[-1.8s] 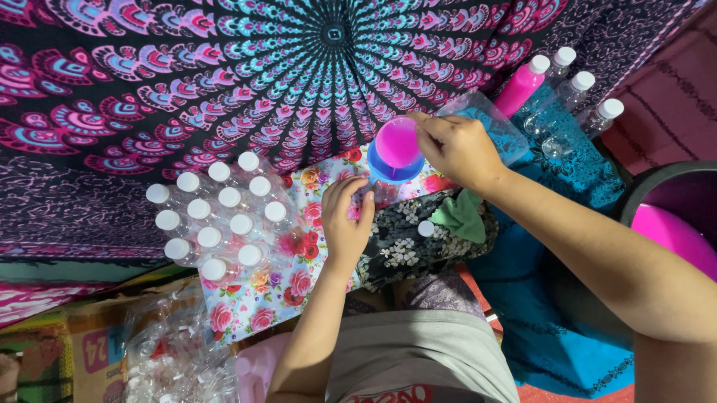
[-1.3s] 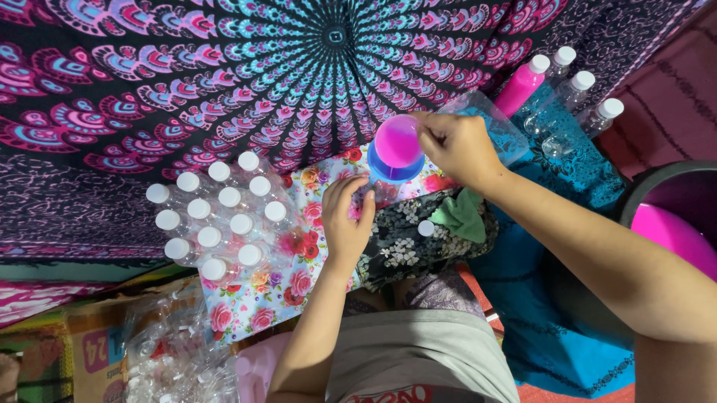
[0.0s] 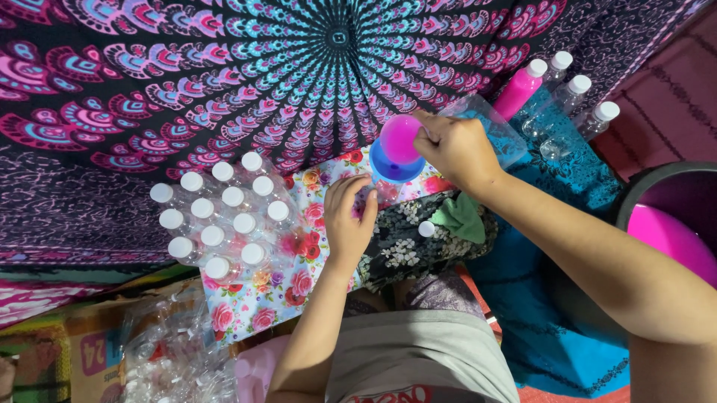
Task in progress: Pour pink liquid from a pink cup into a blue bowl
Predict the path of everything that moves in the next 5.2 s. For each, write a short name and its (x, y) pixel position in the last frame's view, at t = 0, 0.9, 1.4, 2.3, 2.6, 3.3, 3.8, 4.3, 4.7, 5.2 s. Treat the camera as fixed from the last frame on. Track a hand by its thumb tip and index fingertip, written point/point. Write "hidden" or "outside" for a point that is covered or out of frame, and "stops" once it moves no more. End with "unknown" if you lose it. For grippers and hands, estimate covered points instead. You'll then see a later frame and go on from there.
right hand: (422, 133)/(418, 120) (418, 135)/(418, 134) (419, 136)/(411, 123) (432, 125)/(424, 110) (434, 124)/(425, 109) (432, 137)/(424, 123) (431, 139)/(420, 122) (434, 137)/(425, 120) (423, 140)/(425, 144) (423, 133)/(428, 145)

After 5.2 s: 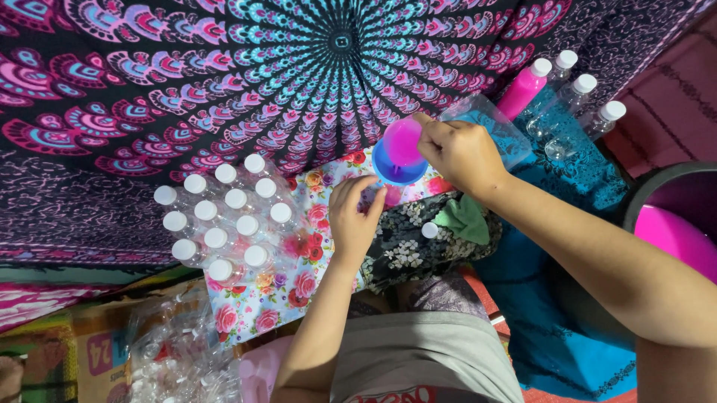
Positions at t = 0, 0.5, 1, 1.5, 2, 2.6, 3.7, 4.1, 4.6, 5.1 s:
pink translucent measuring cup: (404, 142) (410, 132) (412, 130) (408, 121) (414, 129) (412, 135) (411, 134) (390, 139) (283, 154) (383, 145)
left hand: (386, 187)/(378, 177) (386, 188)/(375, 178) (384, 189)/(373, 179) (385, 191)/(374, 181) (372, 198)/(363, 189) (364, 221)/(353, 214) (351, 242)/(344, 236) (363, 191)/(349, 181) (272, 207)/(261, 199) (356, 187)/(344, 176)
right hand: (427, 133)/(432, 145) (432, 125)/(427, 120) (437, 128)/(427, 112) (431, 114)/(421, 103) (439, 124)/(432, 112) (437, 130)/(428, 116) (438, 130)/(428, 115) (417, 131)/(409, 116) (298, 144)/(289, 131) (405, 140)/(397, 123)

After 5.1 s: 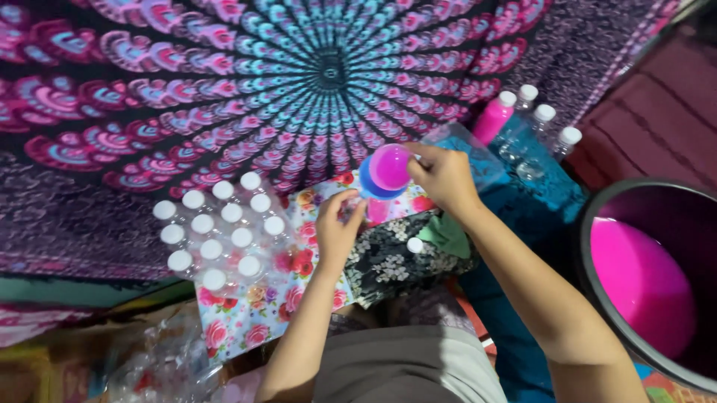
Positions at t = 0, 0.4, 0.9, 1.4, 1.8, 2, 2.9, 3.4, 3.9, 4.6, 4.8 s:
pink translucent measuring cup: (391, 167) (403, 166) (405, 164) (403, 162) (401, 161) (402, 161) (401, 160) (395, 160) (397, 158) stops
left hand: (365, 204)/(355, 192) (358, 231)/(351, 223) (344, 257)/(340, 248) stops
right hand: (411, 163)/(405, 148) (423, 164)/(418, 150) (428, 162)/(422, 149) (425, 159)/(423, 159) (427, 158)/(421, 153) (425, 158)/(421, 154) (426, 155)/(424, 158) (416, 154)/(423, 172) (421, 152)/(431, 172) stops

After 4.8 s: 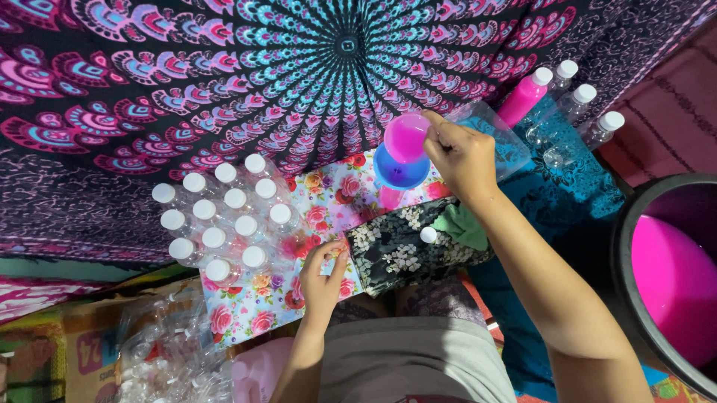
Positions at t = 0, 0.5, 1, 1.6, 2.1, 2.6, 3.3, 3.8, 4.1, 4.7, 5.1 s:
left hand: (346, 252)/(341, 243) (351, 251)/(347, 242) (348, 250)/(344, 241) (352, 248)/(347, 239) (356, 241)/(352, 232) (368, 214)/(363, 207) (375, 195)/(370, 188) (372, 198)/(368, 191) stops
right hand: (434, 131)/(446, 154) (442, 131)/(437, 133) (431, 129)/(430, 133) (429, 125)/(441, 153) (441, 129)/(441, 144) (439, 130)/(429, 125) (427, 124)/(418, 121) (435, 123)/(434, 137) (440, 123)/(444, 148) (438, 121)/(443, 146) (436, 121)/(432, 133)

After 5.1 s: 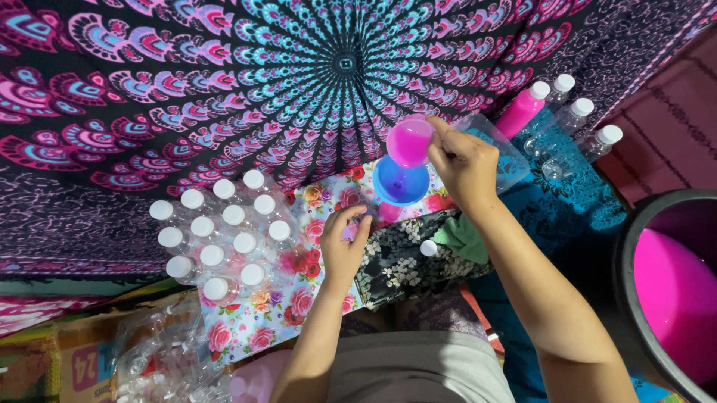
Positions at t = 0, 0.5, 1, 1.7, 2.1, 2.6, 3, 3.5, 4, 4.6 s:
right hand: (436, 136)/(432, 148) (438, 135)/(430, 134) (437, 133)/(435, 149) (434, 136)/(435, 153) (438, 139)/(429, 134) (438, 136)/(430, 138) (439, 135)/(430, 125) (446, 138)/(438, 126) (436, 138)/(428, 135) (442, 142)/(434, 128)

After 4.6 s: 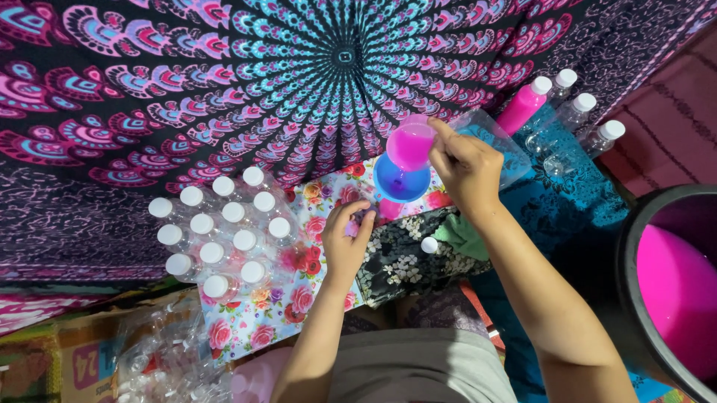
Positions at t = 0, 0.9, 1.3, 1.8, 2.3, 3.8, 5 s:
pink translucent measuring cup: (410, 143) (411, 143) (403, 140) (416, 136) (426, 134) (403, 141) (419, 127)
right hand: (441, 138)/(433, 124) (440, 139)/(431, 123) (433, 134)/(423, 119) (448, 134)/(439, 120) (454, 128)/(446, 114) (434, 138)/(424, 123) (450, 123)/(442, 105)

